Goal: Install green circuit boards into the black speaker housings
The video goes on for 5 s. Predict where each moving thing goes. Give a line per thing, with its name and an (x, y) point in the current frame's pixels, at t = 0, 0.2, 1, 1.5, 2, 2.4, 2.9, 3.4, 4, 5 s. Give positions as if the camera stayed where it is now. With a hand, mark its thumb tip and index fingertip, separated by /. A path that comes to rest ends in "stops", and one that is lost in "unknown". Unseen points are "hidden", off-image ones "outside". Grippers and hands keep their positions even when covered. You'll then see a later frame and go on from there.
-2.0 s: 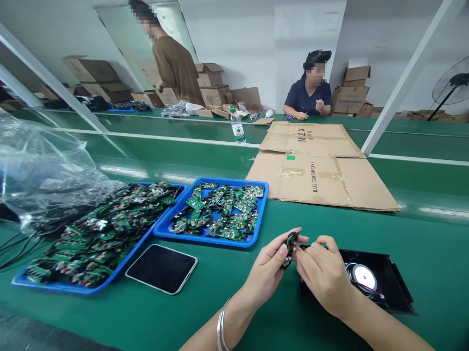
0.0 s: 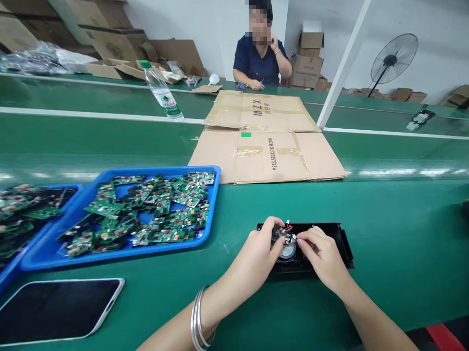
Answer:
green circuit board: (280, 236) (282, 238) (288, 249) (280, 242) (281, 237) (285, 242) (286, 243) (297, 253) (283, 241) hidden
black speaker housing: (306, 248) (306, 248) (306, 248) (306, 248) (306, 248) (306, 248) (306, 248) (306, 248) (306, 244) (315, 257)
left hand: (284, 236)/(285, 230) (284, 239)/(289, 234) (288, 247)/(296, 251) (283, 246)/(285, 241) (283, 240)/(286, 231) (288, 244)/(292, 240) (289, 246)/(293, 239) (293, 254)/(307, 257) (289, 244)/(293, 237) (316, 272)/(298, 232)
right hand: (300, 239)/(296, 246) (296, 245)/(296, 256) (293, 250)/(290, 246) (293, 244)/(288, 234) (303, 247)/(297, 250) (300, 250)/(294, 255) (298, 253)/(292, 258) (296, 256)/(295, 247) (309, 243)/(310, 225) (308, 268)/(305, 235)

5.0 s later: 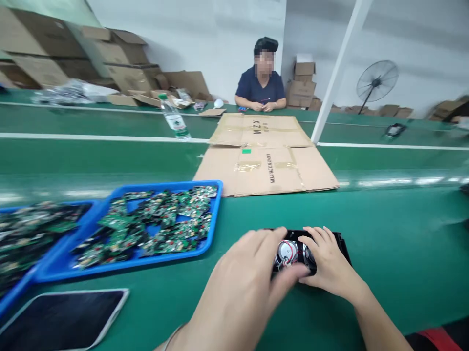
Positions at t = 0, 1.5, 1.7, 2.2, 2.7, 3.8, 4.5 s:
black speaker housing: (304, 255) (393, 223) stops
green circuit board: hidden hidden hidden hidden hidden (176, 184) (274, 223)
right hand: (303, 273)/(299, 241) (328, 243)/(321, 236) (292, 247)/(283, 239) (264, 249)/(256, 245) (261, 251)/(257, 246) (258, 241)/(254, 232) (284, 215)/(279, 215)

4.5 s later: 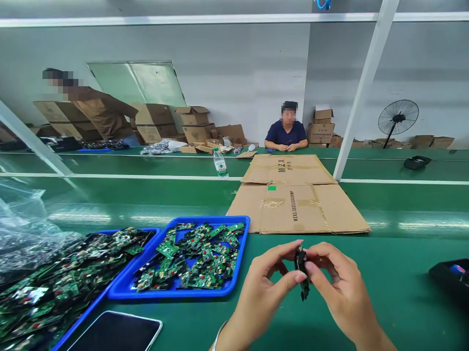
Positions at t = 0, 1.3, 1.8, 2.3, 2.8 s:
green circuit board: (301, 271) (296, 290) (289, 297) (286, 288) (297, 264)
left hand: (305, 274)/(301, 245) (306, 275)/(310, 252) (306, 275)/(311, 267) (297, 265)/(302, 257) (300, 272)/(302, 249)
right hand: (310, 263)/(306, 263) (315, 263)/(310, 268) (316, 272)/(306, 281) (312, 298)/(304, 288) (313, 266)/(309, 265)

